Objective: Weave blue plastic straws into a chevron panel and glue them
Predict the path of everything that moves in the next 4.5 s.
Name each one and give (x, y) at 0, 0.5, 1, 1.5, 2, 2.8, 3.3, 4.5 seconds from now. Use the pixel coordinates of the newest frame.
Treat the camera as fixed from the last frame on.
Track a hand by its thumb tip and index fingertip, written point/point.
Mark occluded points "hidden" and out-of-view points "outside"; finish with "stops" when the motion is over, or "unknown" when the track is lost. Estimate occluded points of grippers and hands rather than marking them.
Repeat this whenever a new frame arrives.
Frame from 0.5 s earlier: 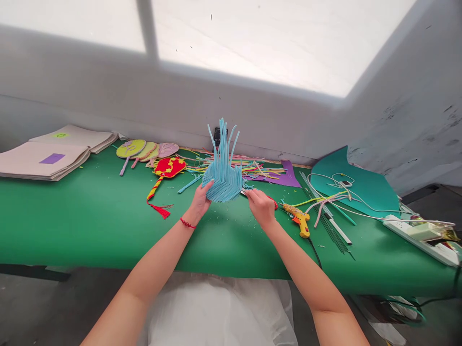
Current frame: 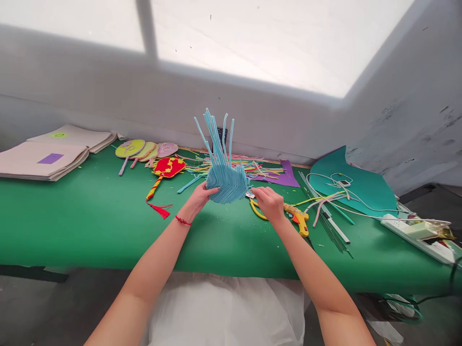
blue woven straw panel: (225, 178) (224, 186) (225, 186) (226, 188) (226, 189) (225, 189) (223, 190) (218, 192)
left hand: (220, 189)/(219, 181) (224, 194)/(221, 187) (225, 192)/(222, 188) (225, 193)/(223, 187) (224, 195)/(223, 186) (225, 196)/(223, 187) (226, 196)/(222, 191) (220, 194)/(218, 188)
right hand: (255, 192)/(252, 193) (253, 196)/(249, 198) (248, 199)/(250, 204) (249, 199)/(252, 203) (249, 199)/(252, 204) (248, 200)/(251, 204) (248, 200)/(245, 203) (238, 206)/(239, 207)

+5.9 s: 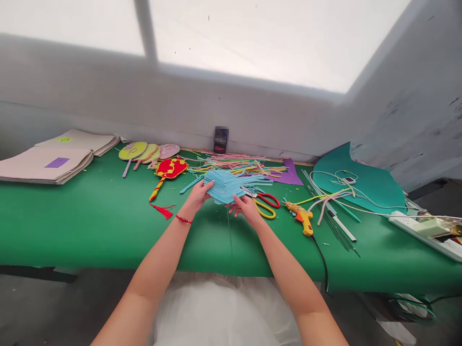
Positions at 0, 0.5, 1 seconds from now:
blue woven straw panel: (224, 185) (227, 192) (223, 200)
left hand: (216, 182)/(216, 181) (219, 187)/(216, 186) (214, 192)/(211, 184)
right hand: (233, 195)/(231, 200) (232, 196)/(231, 200) (244, 194)/(244, 203)

